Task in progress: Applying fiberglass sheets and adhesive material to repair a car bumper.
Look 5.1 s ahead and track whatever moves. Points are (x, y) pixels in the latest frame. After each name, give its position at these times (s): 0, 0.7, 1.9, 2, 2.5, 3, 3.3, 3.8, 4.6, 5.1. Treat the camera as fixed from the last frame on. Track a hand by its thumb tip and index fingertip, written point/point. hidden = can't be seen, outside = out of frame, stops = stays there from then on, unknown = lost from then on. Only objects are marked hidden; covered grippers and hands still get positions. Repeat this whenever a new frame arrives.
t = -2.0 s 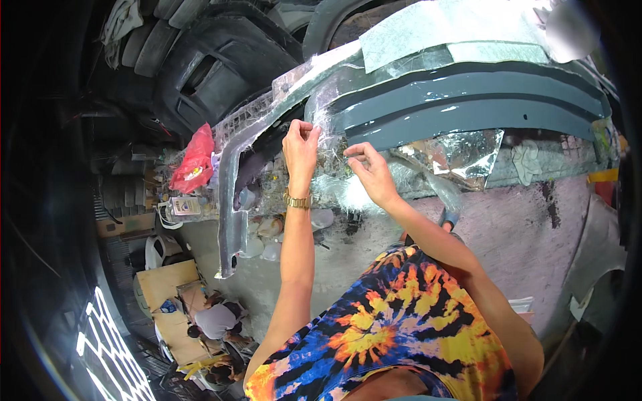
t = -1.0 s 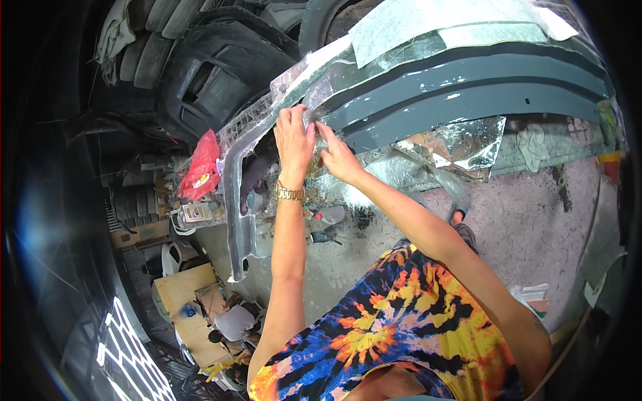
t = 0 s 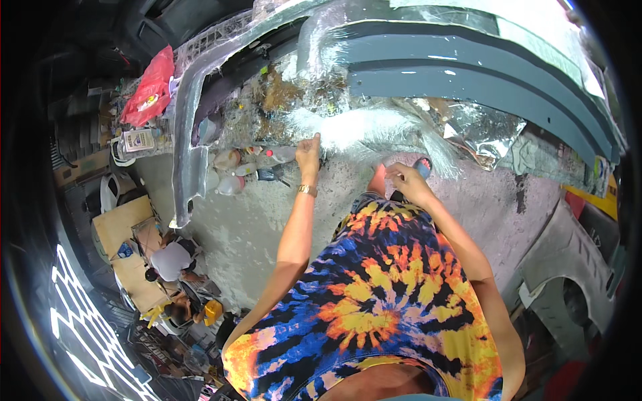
long frayed bunch of fiberglass strands: (366, 125) (384, 133) (378, 57) (376, 57) (402, 105) (386, 133) (382, 136) (386, 135) (419, 144) (452, 143)
left hand: (316, 136)/(315, 143) (319, 161)/(311, 148) (332, 36)/(328, 30) (328, 32)/(322, 28) (351, 38)/(364, 27) (343, 35)/(359, 31) (327, 37)/(360, 29) (357, 34)/(378, 35) (413, 126)/(417, 108) (442, 110)/(435, 104)
right hand: (392, 176)/(388, 170) (340, 180)/(343, 170) (393, 34)/(396, 34) (386, 33)/(390, 34) (409, 77)/(413, 67) (396, 109)/(396, 103) (394, 115)/(394, 109) (391, 120)/(392, 116) (435, 144)/(437, 145) (471, 109)/(467, 102)

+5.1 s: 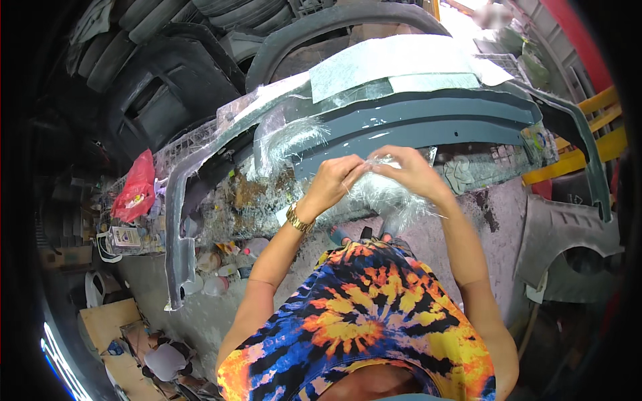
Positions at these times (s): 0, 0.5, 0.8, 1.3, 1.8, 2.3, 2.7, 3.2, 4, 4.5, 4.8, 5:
long frayed bunch of fiberglass strands: (386, 192) (348, 133) (352, 132) (381, 174) (381, 182) (382, 185) (374, 180) (373, 181) (406, 191) (417, 174) (383, 126) (379, 125)
left hand: (362, 168)/(358, 166) (312, 125)/(305, 125) (319, 121)/(309, 111) (339, 120)/(337, 86) (342, 118)/(338, 81) (326, 125)/(327, 84) (322, 125)/(324, 87) (317, 127)/(323, 92) (393, 177)/(395, 159) (391, 157)/(384, 158) (344, 119)/(340, 117) (341, 113)/(339, 111)
right hand: (382, 158)/(382, 155) (348, 114)/(353, 112) (356, 113)/(362, 111) (379, 149)/(385, 147) (379, 157)/(382, 156) (381, 161)/(384, 161) (373, 159)/(377, 157) (373, 157)/(376, 156) (411, 182)/(413, 180) (420, 152)/(416, 147) (383, 117)/(387, 109) (381, 112)/(386, 105)

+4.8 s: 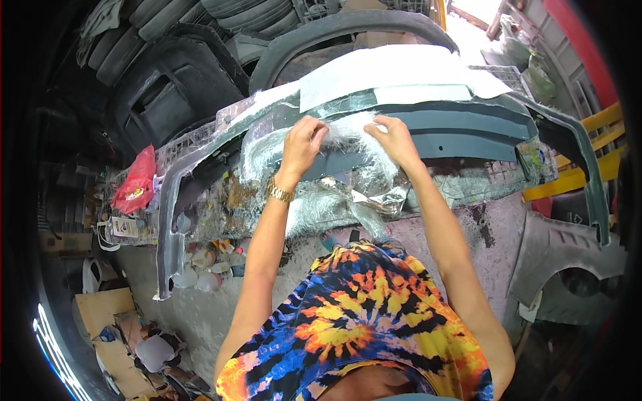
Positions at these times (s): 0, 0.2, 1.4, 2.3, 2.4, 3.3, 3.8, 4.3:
long frayed bunch of fiberglass strands: (365, 138) (362, 137) (389, 152) (394, 178) (396, 179) (395, 177) (394, 119) (391, 120)
left hand: (326, 131)/(323, 129) (325, 124)/(322, 122) (345, 140)/(350, 128) (356, 130)/(358, 118) (350, 125)/(353, 106) (373, 126)/(374, 92) (369, 121)/(363, 121) (375, 117)/(372, 87)
right hand: (366, 129)/(372, 121) (365, 124)/(372, 117) (393, 136)/(396, 135) (400, 161)/(401, 157) (402, 162)/(402, 158) (401, 161)/(399, 155) (410, 111)/(411, 107) (408, 113)/(406, 109)

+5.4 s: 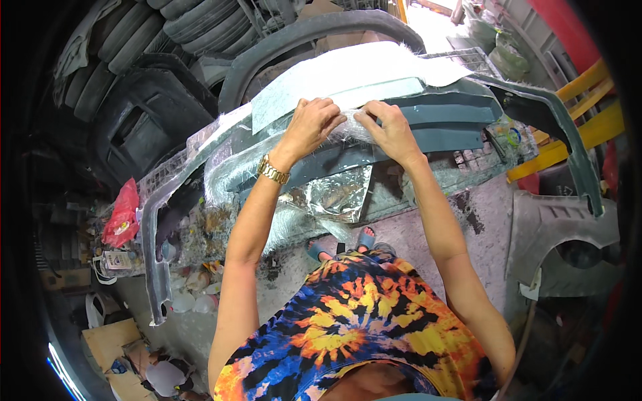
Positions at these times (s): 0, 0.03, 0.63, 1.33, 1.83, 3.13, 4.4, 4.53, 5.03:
long frayed bunch of fiberglass strands: (349, 128) (349, 129) (372, 136) (365, 179) (368, 175) (360, 176) (353, 114) (349, 117) (335, 136)
left hand: (343, 120)/(336, 117) (344, 120)/(336, 118) (287, 124)/(283, 119) (323, 120)/(334, 101) (320, 123)/(340, 103) (319, 129)/(322, 94) (345, 122)/(339, 97) (342, 118)/(336, 94) (326, 149)/(317, 133)
right hand: (359, 115)/(365, 115) (358, 115)/(365, 116) (378, 129)/(389, 135) (371, 178)/(383, 176) (373, 174)/(377, 171) (368, 174)/(368, 168) (362, 115)/(356, 98) (359, 131)/(355, 122) (357, 134)/(352, 125)

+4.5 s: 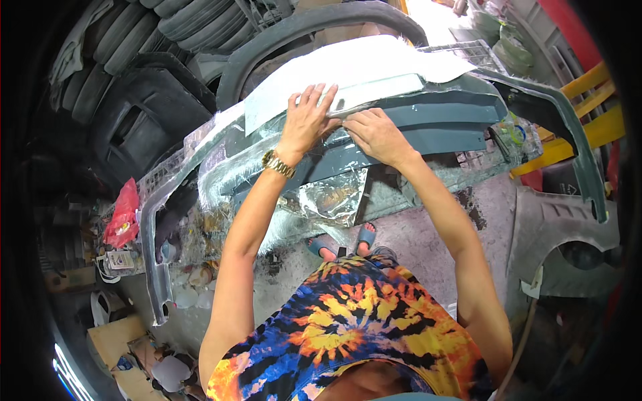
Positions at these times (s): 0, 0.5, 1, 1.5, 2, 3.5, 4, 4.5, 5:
long frayed bunch of fiberglass strands: (345, 118) (331, 138) (335, 128) stops
white rectangular fiberglass mat strip: (284, 231) (284, 231) (284, 231) (284, 231) (258, 264) (334, 319) (337, 311) (306, 302) (277, 298)
small white fiberglass tuft: hidden hidden hidden hidden hidden hidden hidden (320, 209) (347, 182)
left hand: (338, 119)/(331, 94) (322, 152)/(313, 135) (311, 248)/(309, 239) (294, 249)/(309, 256) (268, 249)/(275, 245) (347, 269)/(342, 262) (347, 273)/(344, 265) (325, 258)/(324, 250) (298, 248)/(300, 234)
right hand: (356, 133)/(351, 124) (354, 136)/(348, 127) (349, 219)/(340, 211) (309, 216)/(311, 223) (334, 271)/(336, 276) (343, 256)/(348, 250) (350, 229)/(353, 237) (334, 224)/(342, 234) (359, 186)/(369, 194)

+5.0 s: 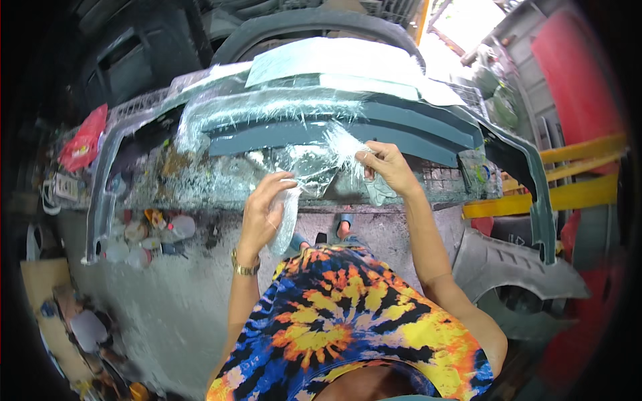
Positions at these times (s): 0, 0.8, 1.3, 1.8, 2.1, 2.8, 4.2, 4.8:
white rectangular fiberglass mat strip: (285, 216) (305, 236) (305, 232) (294, 240) (294, 242) (290, 240) (244, 196) (222, 186)
small white fiberglass tuft: (346, 147) (347, 156) (318, 194) (389, 102) (391, 102) (384, 105) (372, 109) (372, 109)
left hand: (282, 195)/(288, 183) (307, 203)/(297, 211) (308, 202)/(303, 197) (284, 213)/(281, 204) (285, 214)/(282, 205) (283, 214)/(279, 207) (234, 190)/(238, 182) (188, 188)/(199, 173)
right hand: (357, 153)/(361, 164) (344, 142)/(342, 156) (319, 196)/(312, 183) (377, 103)/(377, 99) (374, 101)/(378, 97) (364, 101)/(372, 83) (240, 183)/(250, 193) (226, 150)/(223, 165)

